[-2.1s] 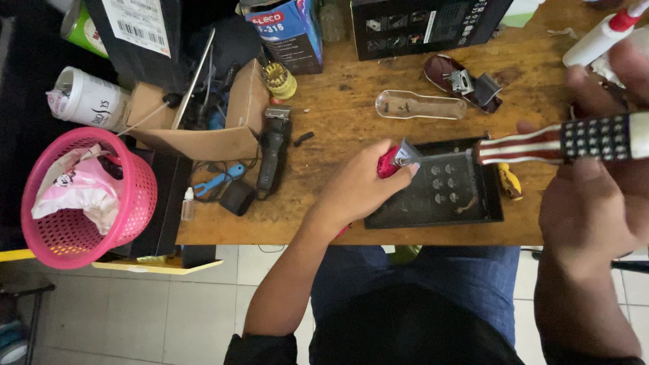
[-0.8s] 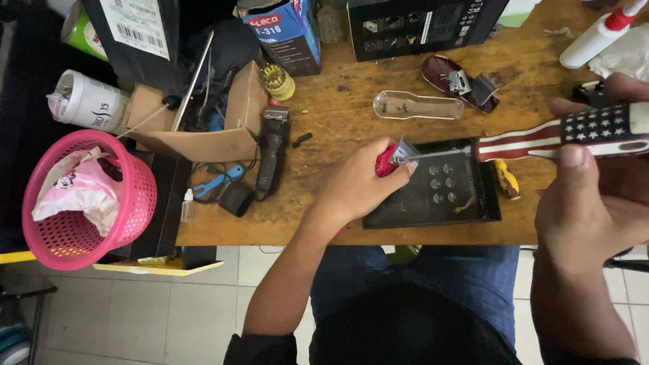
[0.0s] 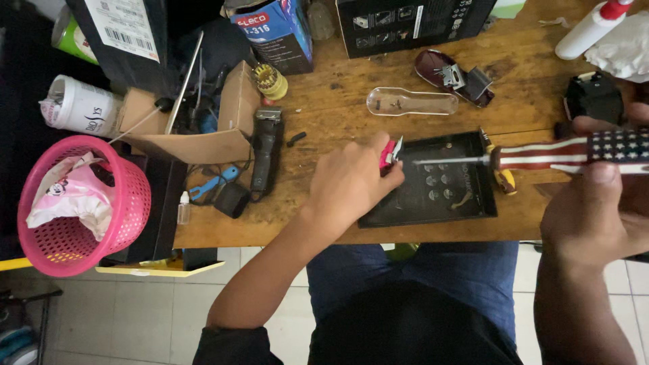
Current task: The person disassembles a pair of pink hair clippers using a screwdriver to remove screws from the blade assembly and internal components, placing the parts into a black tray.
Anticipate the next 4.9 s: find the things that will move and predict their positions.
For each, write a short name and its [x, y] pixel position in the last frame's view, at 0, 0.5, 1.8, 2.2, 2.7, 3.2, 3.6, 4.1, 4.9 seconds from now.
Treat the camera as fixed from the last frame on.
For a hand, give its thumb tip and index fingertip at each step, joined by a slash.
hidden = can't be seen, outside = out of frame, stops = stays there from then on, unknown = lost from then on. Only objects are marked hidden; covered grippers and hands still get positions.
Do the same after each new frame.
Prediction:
pink hair clipper: [385, 158] [381, 165] [383, 161] [381, 159] [382, 160] [390, 157] [360, 168] [379, 212] [371, 217]
American flag screwdriver: [553, 155] [543, 152] [539, 147] [534, 147] [535, 140] [557, 150] [594, 139] [540, 158] [530, 146]
large metal comb blade: [396, 149] [402, 154] [399, 149] [398, 147] [397, 148] [400, 148] [392, 138] [390, 160] [391, 179]
left hand: [397, 164]/[378, 147] [409, 173]/[392, 165] [409, 166]/[385, 159] [405, 163]/[379, 156] [404, 166]/[379, 161] [404, 164]/[383, 148] [394, 155]/[390, 139] [393, 176]/[401, 170] [399, 197]/[399, 182]
right hand: [597, 158]/[622, 128] [584, 159]/[615, 134] [589, 159]/[628, 120] [580, 166]/[641, 119] [571, 158]/[633, 107] [601, 157]/[621, 130] [616, 150]/outside [536, 179]/[544, 183] [419, 181]/[410, 165]

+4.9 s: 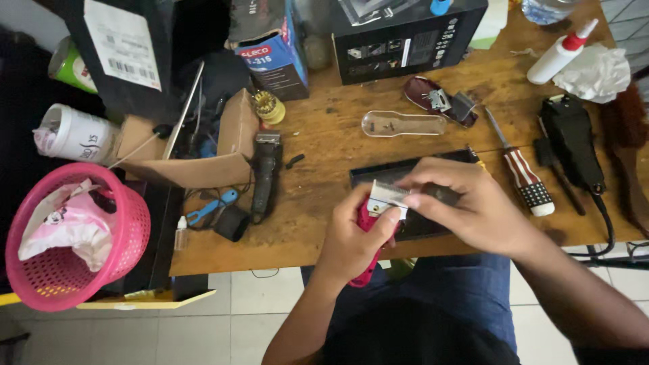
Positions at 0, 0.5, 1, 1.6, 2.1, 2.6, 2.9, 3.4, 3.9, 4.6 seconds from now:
pink hair clipper: [370, 233] [363, 240] [344, 233] [333, 231] [325, 232] [328, 235] [327, 235] [342, 236] [352, 230] [355, 226]
large metal comb blade: [389, 196] [384, 166] [378, 112] [363, 113] [355, 95] [381, 109] [380, 111] [368, 118] stops
small metal cutter blade: hidden [355, 197] [327, 188] [312, 187] [302, 188] [306, 192] [306, 192] [323, 190] [332, 179] [330, 177]
clear plastic clipper cover: [403, 125] [403, 125] [403, 125] [387, 124] [366, 113] [366, 113] [366, 110] [353, 117] stops
left hand: [396, 213]/[394, 199] [373, 207]/[379, 199] [348, 195]/[355, 188] [333, 192]/[342, 187] [322, 194]/[332, 189] [325, 198]/[337, 192] [324, 198]/[336, 193] [347, 198]/[352, 193] [326, 186]/[354, 182] [324, 189]/[353, 177]
right hand: [414, 197]/[404, 182] [403, 167]/[399, 165] [386, 102]/[388, 97] [369, 106]/[369, 103] [362, 91]/[361, 86] [392, 103]/[393, 97] [393, 103]/[392, 99] [367, 152]/[362, 146] [359, 209]/[354, 187] [354, 211]/[352, 183]

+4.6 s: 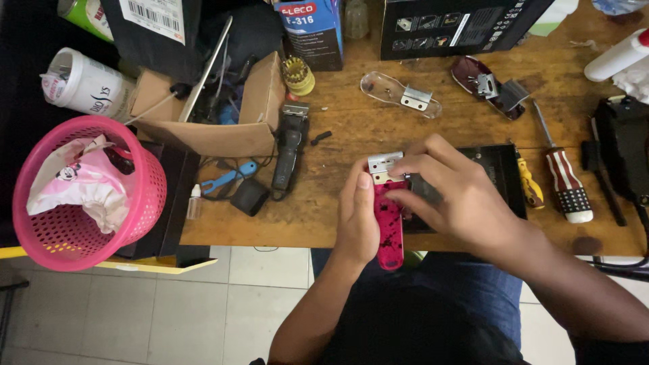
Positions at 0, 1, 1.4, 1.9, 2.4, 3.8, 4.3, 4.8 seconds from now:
pink hair clipper: [388, 216] [385, 214] [376, 216] [376, 221] [392, 232] [409, 237] [413, 240] [409, 236]
yellow screwdriver: [527, 178] [527, 178] [527, 178] [527, 178] [533, 176] [509, 249] [494, 240] [473, 237]
small metal cutter blade: [385, 162] [432, 112] [420, 96] [418, 109] [424, 112] stops
left hand: [361, 174]/[390, 164] [415, 207]/[400, 179] [401, 205]/[389, 179] [394, 200]/[385, 174] [399, 197]/[403, 178] [439, 263]/[428, 205] [439, 257]/[429, 203] [451, 259]/[435, 202]
right hand: [393, 201]/[397, 170] [448, 124]/[446, 118] [430, 90]/[432, 82] [428, 102]/[431, 93] [529, 181]/[538, 167] [511, 274]/[487, 241] [503, 265]/[486, 233] [478, 263]/[457, 245]

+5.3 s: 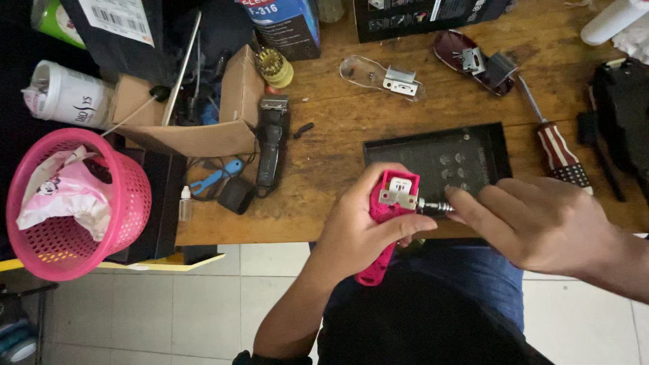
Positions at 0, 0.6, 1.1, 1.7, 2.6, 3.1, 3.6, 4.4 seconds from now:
pink hair clipper: [386, 221] [394, 229] [394, 233] [394, 230] [404, 228] [411, 236] [423, 241] [422, 242]
yellow screwdriver: [446, 208] [497, 209] [454, 218] [457, 203] [442, 187] [466, 187] [522, 191] [523, 209]
left hand: [431, 227]/[416, 185] [424, 224]/[419, 182] [431, 231]/[425, 193] [424, 212]/[417, 183] [432, 199]/[421, 179] [407, 182]/[424, 169] [408, 189]/[430, 172] [411, 191]/[431, 172]
right hand: [465, 230]/[450, 187] [489, 216]/[465, 201] [466, 245]/[449, 227] [475, 218]/[462, 188] [478, 185]/[451, 170] [486, 211]/[487, 191] [478, 210]/[524, 139] [549, 224]/[586, 158]

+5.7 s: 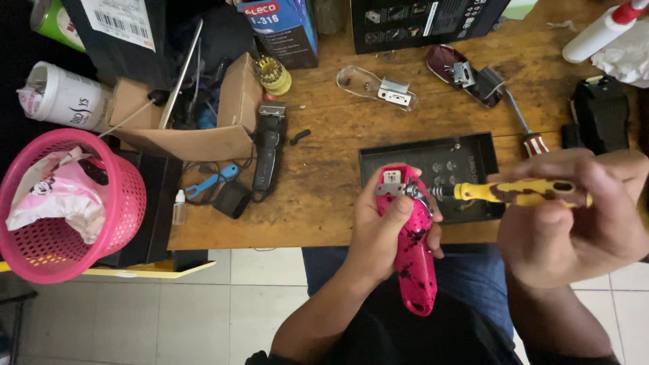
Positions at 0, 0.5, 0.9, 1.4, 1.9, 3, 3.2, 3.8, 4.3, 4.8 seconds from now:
yellow screwdriver: [507, 193] [507, 187] [505, 191] [513, 177] [509, 183] [508, 181] [511, 178] [514, 181] [519, 175] [519, 174]
left hand: [404, 194]/[417, 172] [409, 197]/[418, 173] [408, 196]/[416, 174] [419, 193]/[424, 174] [415, 193]/[421, 172] [412, 192]/[417, 171] [414, 191]/[418, 171] [416, 189]/[419, 172] stops
right hand: [553, 227]/[581, 174] [548, 210]/[584, 178] [562, 211]/[593, 176] [553, 195]/[587, 155] [554, 198]/[598, 159] [559, 194]/[592, 169] [560, 195]/[589, 165] [559, 187]/[595, 155] [572, 187]/[615, 156] [576, 187]/[599, 152]

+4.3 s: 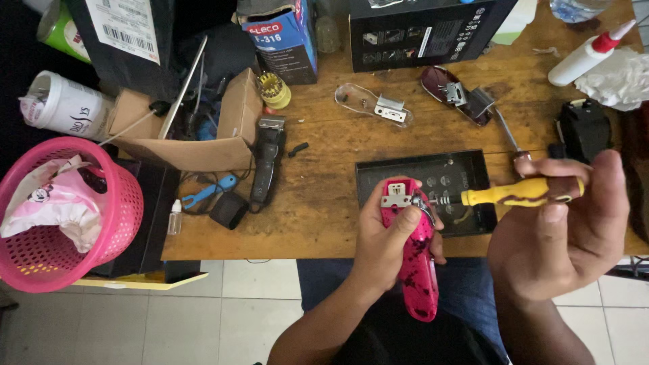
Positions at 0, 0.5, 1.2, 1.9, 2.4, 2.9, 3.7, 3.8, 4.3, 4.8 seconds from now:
yellow screwdriver: [509, 194] [509, 193] [506, 199] [509, 195] [504, 193] [501, 190] [499, 190] [498, 187] [496, 186] [500, 191]
left hand: [413, 207]/[417, 188] [416, 207]/[419, 189] [412, 204]/[418, 187] [415, 204]/[419, 188] [434, 221]/[416, 192] [428, 216]/[412, 191] stops
right hand: [558, 206]/[596, 178] [561, 206]/[581, 174] [556, 210]/[597, 175] [561, 206]/[579, 172] [554, 202]/[586, 173] [556, 200]/[587, 170] [546, 203]/[573, 170] [545, 203]/[572, 170] [550, 201]/[571, 162] [545, 206]/[569, 177]

